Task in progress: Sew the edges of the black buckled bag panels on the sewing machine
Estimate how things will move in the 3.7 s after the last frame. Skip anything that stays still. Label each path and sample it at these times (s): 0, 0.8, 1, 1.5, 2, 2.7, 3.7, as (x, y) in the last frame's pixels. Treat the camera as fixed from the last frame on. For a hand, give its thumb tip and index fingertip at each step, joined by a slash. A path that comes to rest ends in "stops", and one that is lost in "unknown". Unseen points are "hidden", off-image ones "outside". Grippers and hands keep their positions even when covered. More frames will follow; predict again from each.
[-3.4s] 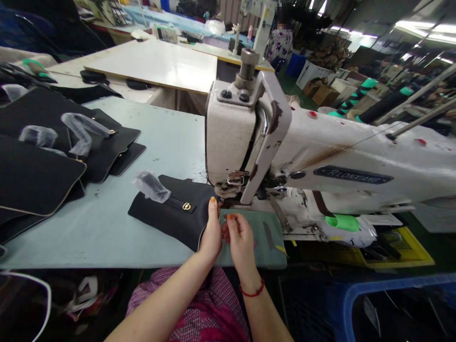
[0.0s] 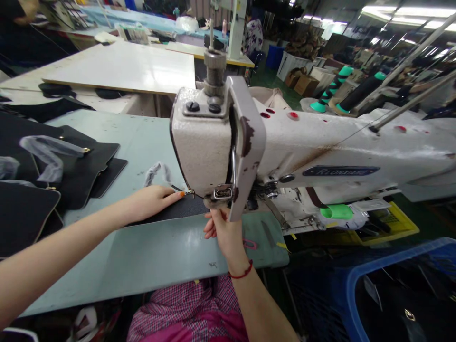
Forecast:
black buckled bag panel with wrapped handle: (162, 209) (144, 214) (143, 215) (141, 215) (141, 218) stops
left hand: (181, 197)/(175, 199) (209, 206)/(208, 217) (209, 204)/(202, 220) (208, 203)/(207, 215) (208, 202)/(207, 215) (209, 203)/(207, 216) (201, 201)/(201, 207)
right hand: (213, 204)/(205, 218) (214, 206)/(208, 221) (215, 217)/(207, 232) (209, 234)/(201, 252) (207, 237)/(199, 255) (209, 242)/(199, 260) (207, 262)/(197, 278)

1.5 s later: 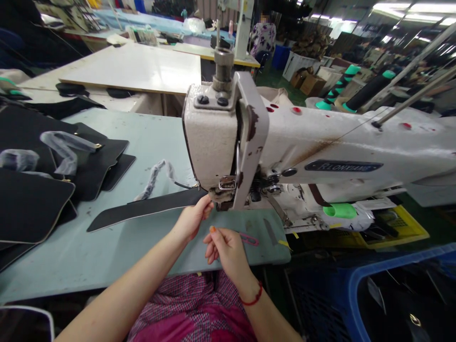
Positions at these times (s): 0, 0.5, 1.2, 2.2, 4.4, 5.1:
black buckled bag panel with wrapped handle: (148, 206) (148, 208) (148, 210) (150, 211) (158, 253) (164, 266)
left hand: (212, 198)/(210, 209) (212, 196)/(211, 209) (212, 198)/(211, 210) (205, 195)/(204, 201) unknown
right hand: (212, 227)/(204, 244) (211, 229)/(201, 247) (212, 234)/(202, 251) (209, 253)/(199, 268) (203, 203)/(201, 222) (206, 206)/(205, 224)

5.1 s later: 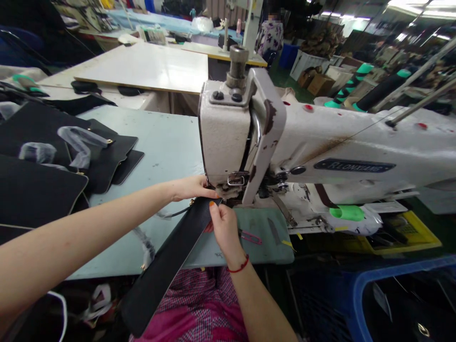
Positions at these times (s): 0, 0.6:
black buckled bag panel with wrapped handle: (171, 258) (217, 271)
right hand: (212, 203)/(211, 220) (219, 204)/(227, 220)

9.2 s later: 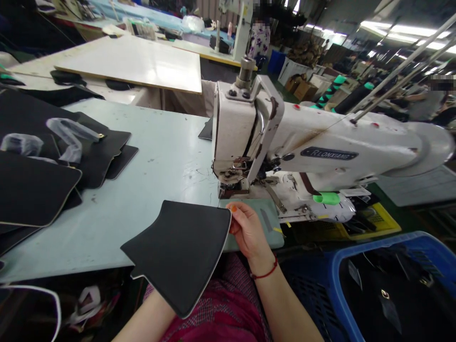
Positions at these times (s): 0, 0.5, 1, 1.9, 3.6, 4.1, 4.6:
black buckled bag panel with wrapped handle: (182, 252) (104, 223) (172, 229) (204, 160) stops
black buckled bag panel with wrapped handle: (34, 192) (34, 192) (34, 192) outside hidden (106, 299) (145, 231)
right hand: (230, 208)/(227, 208) (201, 267)/(181, 243) (223, 211)/(200, 212) (162, 219)/(165, 217) (224, 223)/(216, 208) (230, 216)/(230, 227) (194, 256)/(179, 249)

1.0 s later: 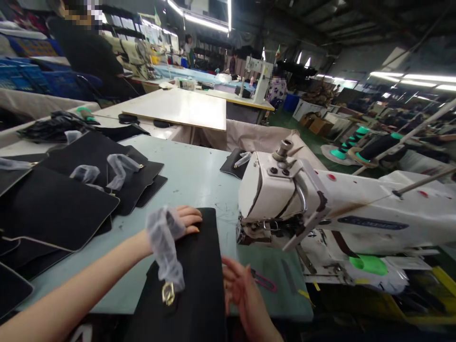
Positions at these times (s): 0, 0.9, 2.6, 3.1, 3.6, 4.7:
black buckled bag panel with wrapped handle: (187, 280) (226, 201) (226, 201) (226, 201) (226, 201) hidden
black buckled bag panel with wrapped handle: (57, 207) (24, 203) outside outside (178, 303) (231, 212)
left hand: (201, 230)/(203, 222) (99, 213)/(91, 199) unknown
right hand: (243, 267)/(217, 261) (178, 265)/(179, 259) (249, 294)/(239, 268) (253, 279)/(251, 291) (210, 331)/(194, 317) (241, 240)/(226, 256)

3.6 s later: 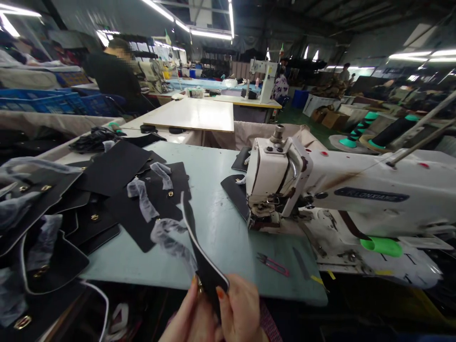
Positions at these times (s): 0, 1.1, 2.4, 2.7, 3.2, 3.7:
black buckled bag panel with wrapped handle: (199, 255) (236, 198) (232, 197) (232, 195) (232, 189) (228, 191)
right hand: (226, 291)/(212, 281) (251, 225)/(238, 239) (246, 226)/(235, 237) (246, 223)/(235, 234) (243, 220)/(233, 230) (245, 221)/(236, 234)

